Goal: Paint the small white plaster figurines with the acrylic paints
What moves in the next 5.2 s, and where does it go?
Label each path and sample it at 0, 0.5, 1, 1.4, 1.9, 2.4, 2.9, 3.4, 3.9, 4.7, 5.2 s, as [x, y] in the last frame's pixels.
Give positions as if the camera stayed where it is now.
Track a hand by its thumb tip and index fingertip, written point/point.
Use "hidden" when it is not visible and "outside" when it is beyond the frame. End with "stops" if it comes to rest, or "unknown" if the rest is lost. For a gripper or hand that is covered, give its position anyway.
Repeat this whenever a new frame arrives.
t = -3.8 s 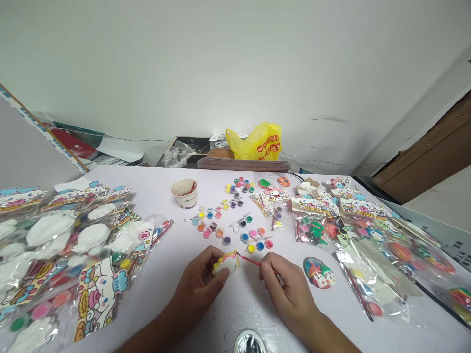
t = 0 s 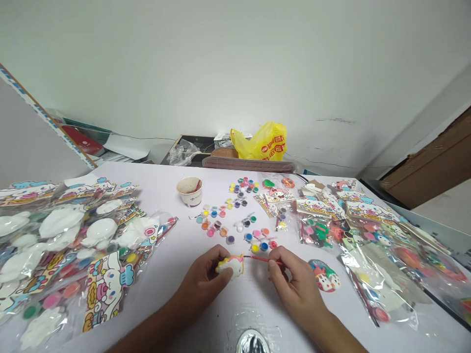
thin red paintbrush: [262, 260] [262, 261] [262, 261] [261, 264] [262, 263] [261, 265] [260, 267] [260, 268] [257, 262] [253, 263] [256, 268]
right hand: [271, 263]/[272, 276] [272, 263]/[274, 277] [272, 261]/[273, 276] [271, 264]/[274, 279] [270, 264]/[274, 280] [268, 266]/[274, 284] [267, 266]/[277, 287] [267, 265]/[277, 287] [265, 265]/[267, 283] [258, 267]/[264, 285] [258, 270]/[261, 283]

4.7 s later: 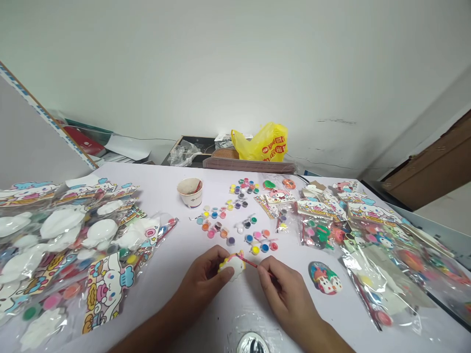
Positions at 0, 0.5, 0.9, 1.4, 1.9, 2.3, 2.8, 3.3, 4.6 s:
thin red paintbrush: [254, 265] [257, 270] [258, 271] [257, 273] [258, 274] [258, 274] [258, 275] [259, 277] [260, 283]
left hand: [236, 266]/[232, 272] [233, 265]/[231, 270] [233, 264]/[229, 269] [234, 262]/[229, 268] [234, 263]/[228, 267] [234, 264]/[228, 268] [234, 264]/[229, 269] [234, 264]/[228, 269] [231, 277]/[230, 276]
right hand: [259, 269]/[264, 287] [259, 272]/[262, 285] [262, 275]/[269, 290] [261, 278]/[271, 294] [261, 279]/[272, 296] [262, 278]/[273, 293] [262, 280]/[276, 294] [263, 281]/[276, 295] [263, 287]/[276, 301]

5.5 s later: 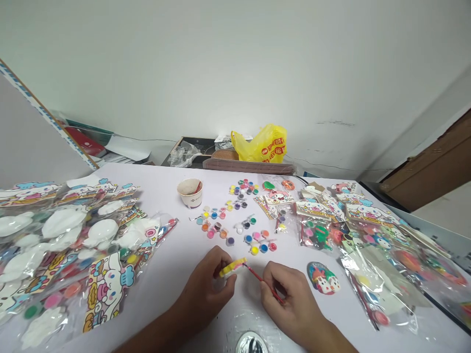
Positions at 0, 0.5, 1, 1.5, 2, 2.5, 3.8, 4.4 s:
small white plaster figurine with yellow and pink paint: [233, 268] [232, 268] [233, 269] [233, 268] [233, 269] [234, 269] [234, 276] [240, 291]
thin red paintbrush: [261, 279] [261, 279] [256, 285] [258, 284] [254, 287] [253, 289] [273, 247] [221, 230]
left hand: [230, 275]/[228, 276] [230, 275]/[228, 275] [230, 276]/[230, 277] [230, 276]/[230, 277] [230, 276]/[231, 276] [228, 277]/[230, 278] [230, 284]/[232, 283] [229, 307]/[233, 293]
right hand: [265, 286]/[278, 298] [264, 285]/[278, 298] [260, 290]/[273, 304] [261, 289]/[273, 303] [259, 292]/[272, 305] [259, 296]/[271, 309] [272, 252]/[281, 265] [225, 239]/[228, 242]

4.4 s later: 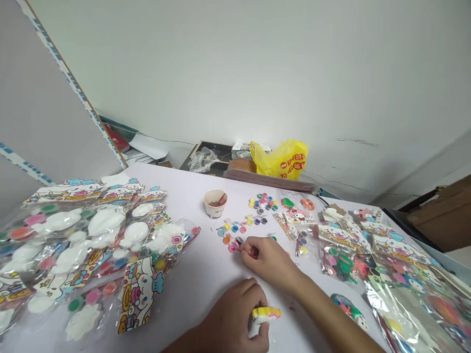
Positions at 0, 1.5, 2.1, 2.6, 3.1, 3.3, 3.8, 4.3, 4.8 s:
small white plaster figurine with yellow and pink paint: [265, 315] [257, 303] [247, 283] [246, 281] [246, 283] [247, 282] [247, 282] [247, 283] [246, 275]
thin red paintbrush: [246, 247] [244, 244] [243, 242] [243, 240] [244, 240] [246, 244] [245, 244] [247, 242] [273, 252]
left hand: [253, 330]/[259, 317] [250, 318]/[254, 306] [241, 291]/[246, 284] [239, 288]/[244, 284] [239, 290]/[245, 285] [240, 289]/[244, 285] [240, 290]/[245, 286] [239, 290]/[245, 286] [244, 279]/[246, 277]
right hand: [250, 256]/[254, 261] [245, 251]/[255, 255] [247, 246]/[252, 254] [244, 246]/[251, 254] [242, 242]/[248, 256] [243, 242]/[249, 259] [244, 242]/[251, 260] [252, 242]/[259, 261] [278, 245]/[290, 278]

